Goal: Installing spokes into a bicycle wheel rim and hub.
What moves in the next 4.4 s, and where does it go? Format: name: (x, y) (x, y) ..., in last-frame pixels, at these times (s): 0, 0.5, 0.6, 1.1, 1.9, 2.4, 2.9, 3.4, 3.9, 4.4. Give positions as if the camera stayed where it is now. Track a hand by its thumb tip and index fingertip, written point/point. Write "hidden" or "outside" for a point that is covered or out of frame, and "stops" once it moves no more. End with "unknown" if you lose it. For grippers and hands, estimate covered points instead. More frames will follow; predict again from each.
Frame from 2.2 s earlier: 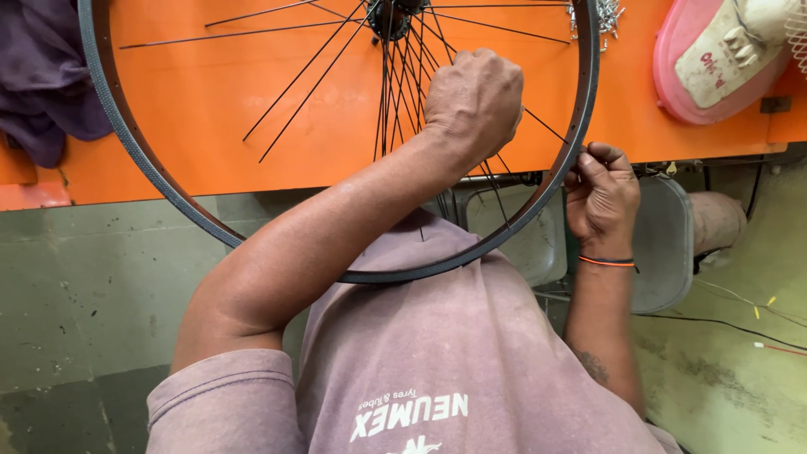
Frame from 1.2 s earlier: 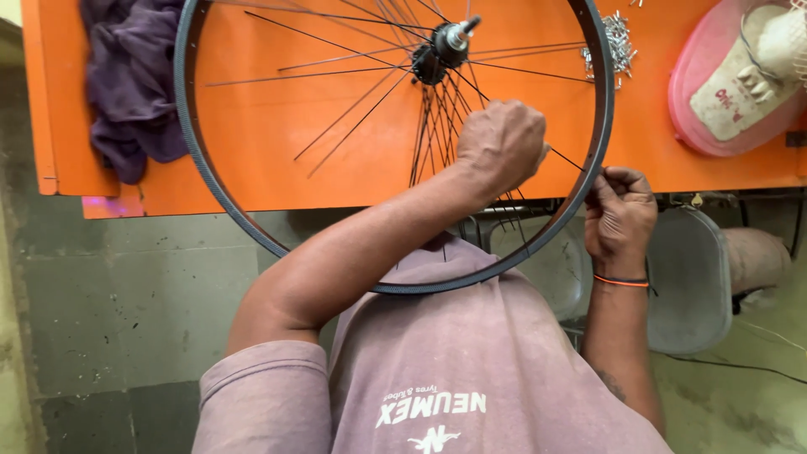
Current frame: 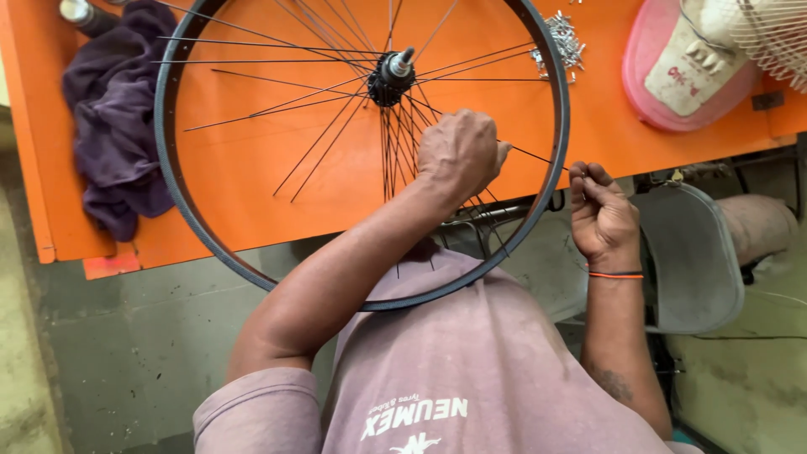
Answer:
black bicycle wheel with hub and spokes: (366, 108) (372, 108) (372, 106) (373, 106) (378, 113) (381, 113) stops
left hand: (508, 146)/(475, 146) (513, 147)/(480, 150) (514, 149)/(479, 151) (516, 150)/(480, 154) (520, 154)/(485, 156) (522, 156)/(482, 157) (524, 155)/(480, 161) (524, 155)/(479, 164) (521, 155)/(476, 162) (517, 235)/(499, 204)
right hand: (593, 180)/(594, 170) (595, 170)/(584, 169) (592, 169)/(582, 168) (584, 169)/(586, 165) (590, 165)/(574, 180) (583, 173)/(575, 191) (586, 163)/(569, 186) (586, 170)/(573, 182) (588, 165)/(566, 182) (583, 165)/(548, 182)

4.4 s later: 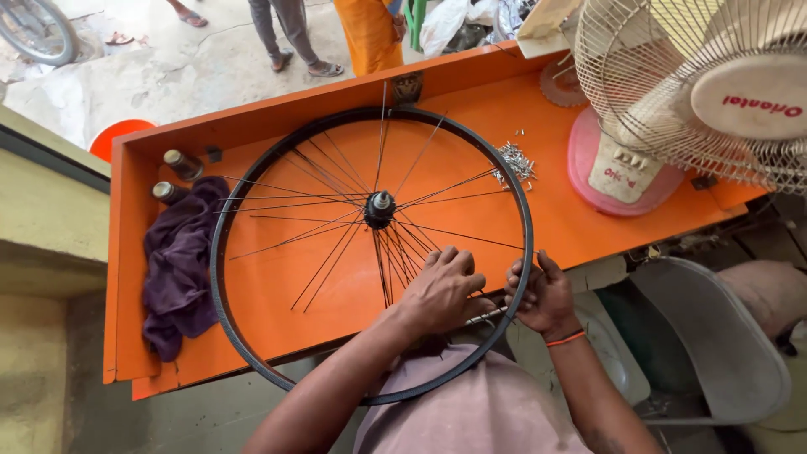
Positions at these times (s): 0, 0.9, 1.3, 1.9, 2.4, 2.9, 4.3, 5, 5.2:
black bicycle wheel with hub and spokes: (373, 236) (368, 227) (351, 234) (350, 247) (350, 249) (348, 245) (358, 239) (370, 228) (369, 228)
left hand: (493, 315)/(476, 291) (495, 294)/(491, 300) (489, 281)/(476, 287) (491, 287)/(480, 286) (490, 287)/(478, 284) (488, 285)/(480, 286) (503, 293)/(495, 294) (510, 296)/(502, 312) (513, 293)/(502, 311)
right hand: (546, 251)/(519, 269) (537, 248)/(516, 269) (562, 261)/(549, 268) (547, 338)/(536, 321) (552, 339)/(542, 344) (525, 304)/(522, 299) (518, 308)/(521, 302) stops

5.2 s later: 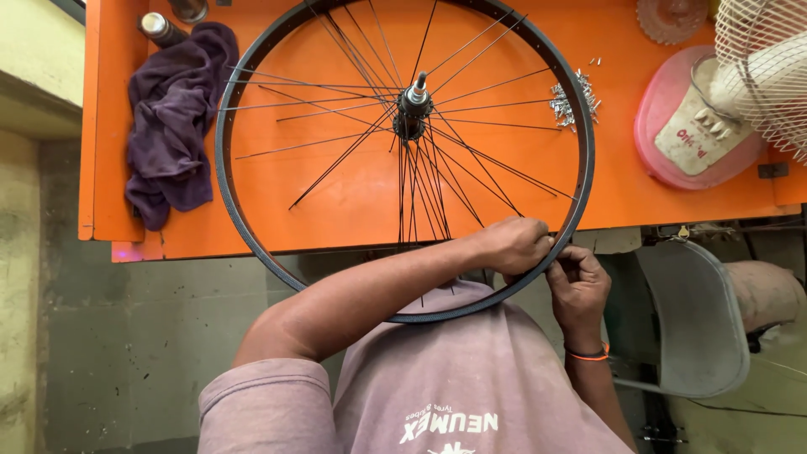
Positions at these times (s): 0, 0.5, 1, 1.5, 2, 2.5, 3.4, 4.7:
black bicycle wheel with hub and spokes: (406, 134) (407, 136) (406, 136) (404, 137) (406, 130) (395, 123) (381, 128) (381, 131)
left hand: (555, 240)/(534, 256) (551, 243)/(531, 259) (550, 241)/(531, 253) (550, 241)/(532, 253) (527, 222)/(522, 186) (411, 81)/(390, 82) (418, 94)/(392, 94) (394, 95)/(380, 83)
right hand: (549, 259)/(554, 251) (551, 259)/(553, 251) (548, 260)/(552, 252) (549, 257)/(550, 252) (572, 239)/(570, 200) (549, 192)/(565, 154) (381, 34)/(387, 38) (415, 176)/(408, 158)

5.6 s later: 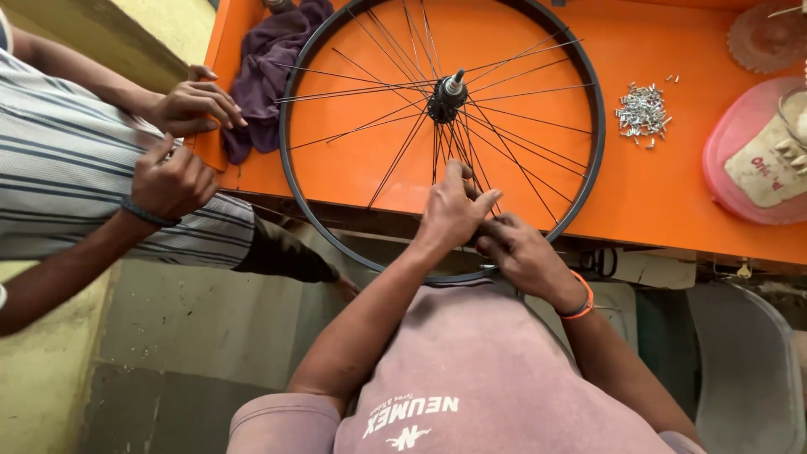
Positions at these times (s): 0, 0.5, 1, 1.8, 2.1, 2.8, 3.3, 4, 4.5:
black bicycle wheel with hub and spokes: (441, 122) (432, 114) (440, 119) (443, 121) (440, 115) (423, 136) (433, 158) (429, 158) (428, 145)
left hand: (497, 192)/(469, 176) (450, 192)/(460, 149) (496, 243)/(488, 246) (505, 258)/(504, 258) (502, 247)/(499, 246) (502, 237)/(495, 241) (520, 237)/(520, 225) (521, 239)/(522, 239) (526, 239)/(509, 238)
right hand: (481, 242)/(473, 222) (641, 120)/(643, 84) (635, 97)/(636, 96) (652, 101)/(652, 99) (667, 96)/(660, 91) (566, 273)/(566, 266) (537, 253)/(542, 255) (523, 247)/(531, 246) (527, 250)/(532, 248)

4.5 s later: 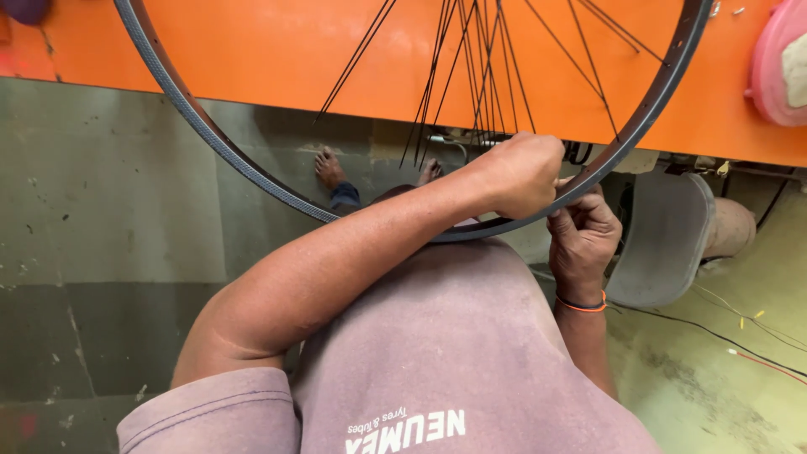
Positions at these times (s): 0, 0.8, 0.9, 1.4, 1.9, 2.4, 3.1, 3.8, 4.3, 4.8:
black bicycle wheel with hub and spokes: (419, 19) outside outside outside outside outside outside outside outside outside
left hand: (558, 195)/(532, 187) (553, 203)/(545, 195) (556, 206)/(542, 198) (568, 203)/(527, 211) (563, 209)/(537, 202) (579, 211)/(544, 209) (596, 200)/(574, 210) (600, 204)/(580, 212) (599, 204)/(580, 208) (593, 201)/(575, 208)
right hand: (554, 206)/(559, 201) (554, 215)/(564, 203) (553, 214)/(561, 199) (549, 215)/(554, 202) (553, 216)/(557, 202) (556, 218)/(561, 201) (602, 234)/(613, 232) (584, 216)/(592, 217) (590, 227)/(607, 216) (609, 233)/(669, 177)

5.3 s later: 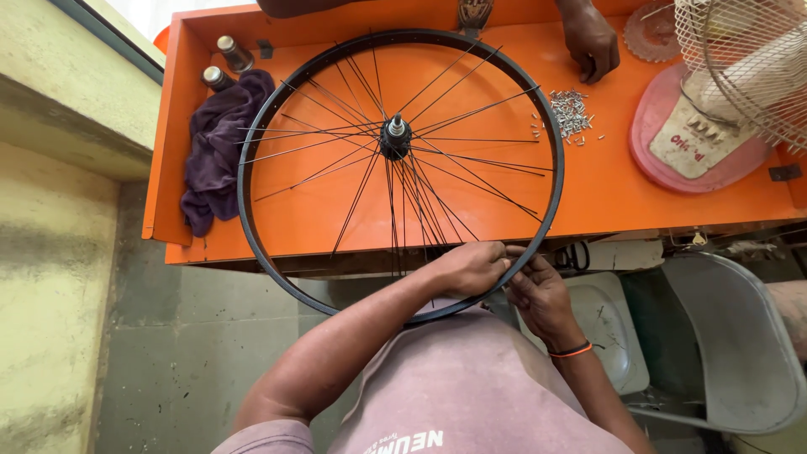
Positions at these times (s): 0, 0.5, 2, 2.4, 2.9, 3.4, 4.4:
left hand: (506, 262)/(496, 272) (515, 258)/(507, 264) (519, 242)/(517, 252) (518, 229)/(516, 238) (519, 239)/(515, 241) (525, 249)/(519, 245) (507, 239)/(504, 248)
right hand: (515, 272)/(509, 251) (514, 272)/(511, 245) (543, 300)/(536, 289) (563, 289)/(553, 289) (558, 260)/(554, 253) (535, 268)/(540, 264) (523, 262)/(523, 259)

